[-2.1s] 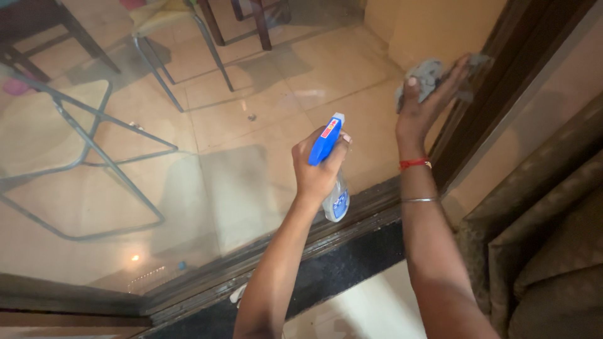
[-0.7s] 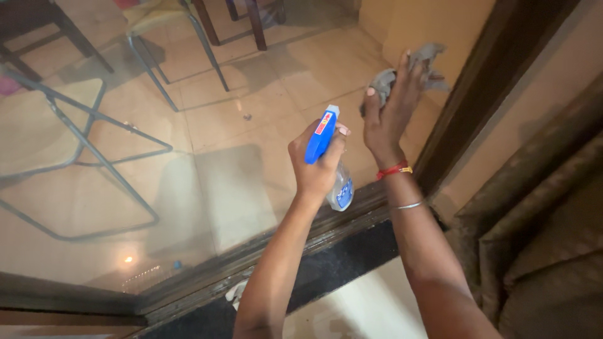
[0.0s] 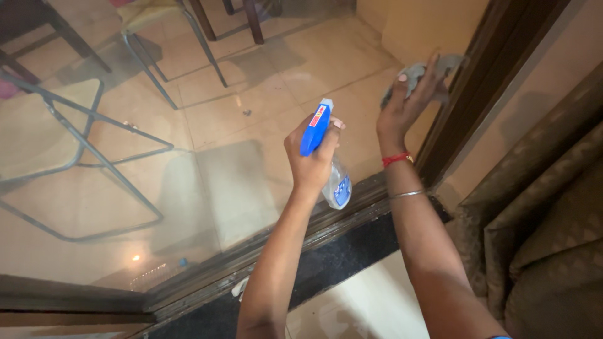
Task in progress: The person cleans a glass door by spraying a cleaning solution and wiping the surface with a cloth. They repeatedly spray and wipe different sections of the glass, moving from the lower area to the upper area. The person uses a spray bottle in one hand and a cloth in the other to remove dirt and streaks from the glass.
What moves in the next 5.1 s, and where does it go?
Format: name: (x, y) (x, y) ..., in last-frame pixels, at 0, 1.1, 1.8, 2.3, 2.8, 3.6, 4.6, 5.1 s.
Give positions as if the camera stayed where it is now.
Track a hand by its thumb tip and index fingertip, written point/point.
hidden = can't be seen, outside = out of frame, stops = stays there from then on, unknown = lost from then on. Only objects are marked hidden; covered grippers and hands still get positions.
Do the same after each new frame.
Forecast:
clear spray bottle with blue trigger head: (329, 158) (335, 167) (334, 167) (335, 166) (334, 166) (334, 165) (338, 163) (342, 162)
grey cloth with orange stripe: (421, 79) (415, 78) (412, 79) (411, 79) (410, 78) (407, 82) (410, 76) (405, 78)
left hand: (335, 125)/(339, 124) (347, 132)/(346, 129) (347, 134)/(347, 133) (347, 133)/(348, 131) (346, 133)/(347, 131) (347, 131)/(347, 129) (349, 131)/(350, 129) (352, 130)/(354, 129)
right hand: (403, 76)/(437, 56) (394, 79)/(425, 55) (385, 80)/(419, 52) (386, 81)/(418, 54) (384, 82)/(414, 55) (388, 83)/(425, 60) (402, 76)/(414, 61) (391, 77)/(421, 53)

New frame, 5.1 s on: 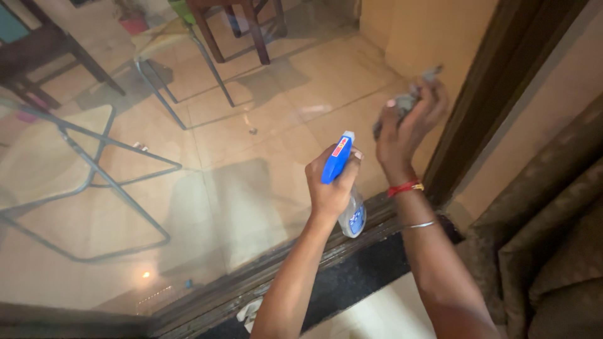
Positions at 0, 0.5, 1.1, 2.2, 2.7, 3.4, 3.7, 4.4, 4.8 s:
clear spray bottle with blue trigger head: (345, 188) (346, 186) (346, 189) (352, 190) (334, 191) (323, 188) (326, 187) (314, 182) (313, 183)
grey cloth with orange stripe: (407, 104) (422, 93) (433, 101) (433, 83) (357, 106) (407, 98) (350, 117) (361, 86) (427, 81)
left hand: (355, 157)/(357, 155) (353, 154)/(354, 155) (356, 158)/(358, 157) (359, 157)/(362, 155) (335, 159)/(339, 155) (319, 152)/(322, 150) (323, 151)/(326, 148) (309, 147)/(313, 145) (311, 148)/(314, 141)
right hand: (393, 103)/(422, 79) (392, 108)/(428, 77) (413, 100)/(451, 77) (416, 106)/(441, 61) (361, 118)/(359, 108) (404, 98)/(413, 81) (361, 118)/(354, 96) (346, 105)/(369, 69) (412, 91)/(440, 65)

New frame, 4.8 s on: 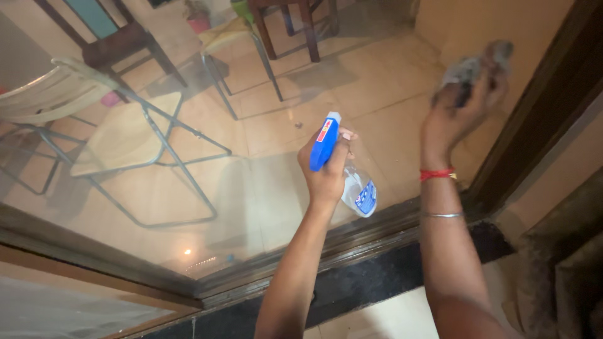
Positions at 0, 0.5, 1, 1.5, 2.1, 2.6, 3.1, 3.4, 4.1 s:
clear spray bottle with blue trigger head: (343, 171) (347, 173) (342, 176) (297, 197) (202, 227) (158, 249) (155, 249) (141, 254) (157, 246)
grey cloth with orange stripe: (471, 73) (447, 47) (492, 56) (415, 74) (302, 124) (267, 134) (297, 134) (259, 142) (216, 175)
left hand: (343, 137)/(347, 130) (351, 140)/(355, 138) (349, 142)/(352, 137) (304, 157)/(305, 155) (191, 180)/(199, 174) (140, 201)/(151, 206) (130, 205)/(140, 208) (108, 213)/(122, 211) (138, 197)/(143, 192)
right hand: (455, 84)/(487, 56) (406, 81)/(426, 48) (444, 73)/(475, 46) (382, 97)/(407, 60) (282, 147)/(304, 105) (256, 161)/(271, 124) (282, 150)/(297, 119) (251, 188)/(248, 157) (212, 215)/(214, 205)

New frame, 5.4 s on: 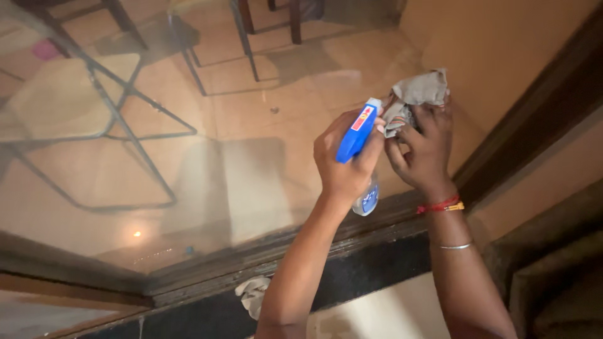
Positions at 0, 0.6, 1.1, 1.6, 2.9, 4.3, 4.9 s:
clear spray bottle with blue trigger head: (362, 167) (362, 169) (346, 164) (351, 170) (366, 177) (386, 169) (411, 159)
grey cloth with orange stripe: (415, 99) (458, 87) (498, 77) (437, 72) (458, 71) (494, 61) (502, 48)
left hand: (376, 127)/(377, 116) (378, 130)/(378, 124) (350, 122)/(352, 116) (368, 128)/(365, 122) (384, 134)/(383, 127) (396, 130)/(398, 128) (434, 160)/(433, 117)
right hand: (389, 137)/(392, 121) (402, 116)/(433, 79) (433, 99)/(481, 65) (381, 112)/(407, 71) (407, 110)/(424, 69) (436, 100)/(466, 50) (446, 99)/(462, 54)

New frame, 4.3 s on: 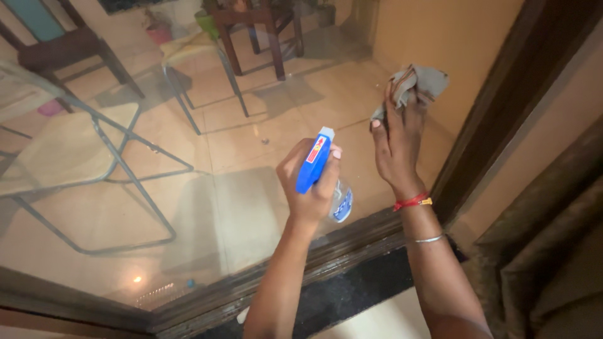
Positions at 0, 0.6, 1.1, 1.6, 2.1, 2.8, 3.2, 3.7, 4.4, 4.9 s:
clear spray bottle with blue trigger head: (329, 184) (345, 173) (442, 61) (432, 48) (436, 53) (437, 53) (413, 72) (409, 90) (402, 87) (381, 106)
grey cloth with orange stripe: (412, 90) (417, 79) outside outside outside (550, 17) outside outside outside hidden
left hand: (333, 151)/(335, 149) (365, 172)/(358, 139) (455, 24)/outside (442, 1)/outside outside outside (421, 23)/outside (429, 37)/(410, 16) (423, 40)/(402, 22) (420, 43)/(398, 22)
right hand: (374, 123)/(389, 83) (383, 122)/(388, 86) outside outside outside (493, 60)/(510, 15) outside (471, 7)/outside outside (458, 9)/outside

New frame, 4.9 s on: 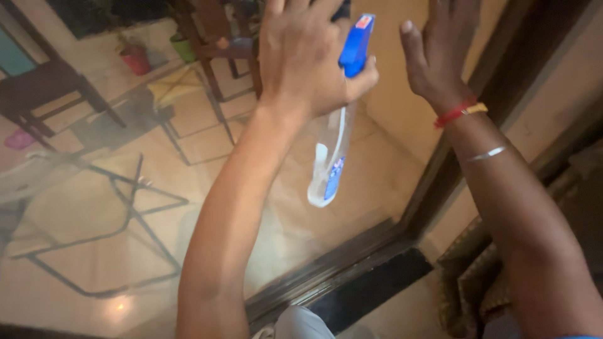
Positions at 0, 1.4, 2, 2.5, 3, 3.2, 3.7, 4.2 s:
clear spray bottle with blue trigger head: (336, 122) (356, 118) (352, 106) (335, 115) (333, 116) (332, 117) stops
left hand: (366, 62)/(344, 43) (375, 54)/(353, 41) (377, 36)/(363, 18) (358, 36)/(356, 15) (355, 40)/(350, 21) (354, 40)/(349, 23) (353, 37)/(349, 18) (352, 40)/(346, 18)
right hand: (404, 27)/outside (460, 8)/outside (428, 2)/outside (406, 14)/outside (401, 19)/outside (401, 19)/outside (397, 24)/outside (365, 23)/outside

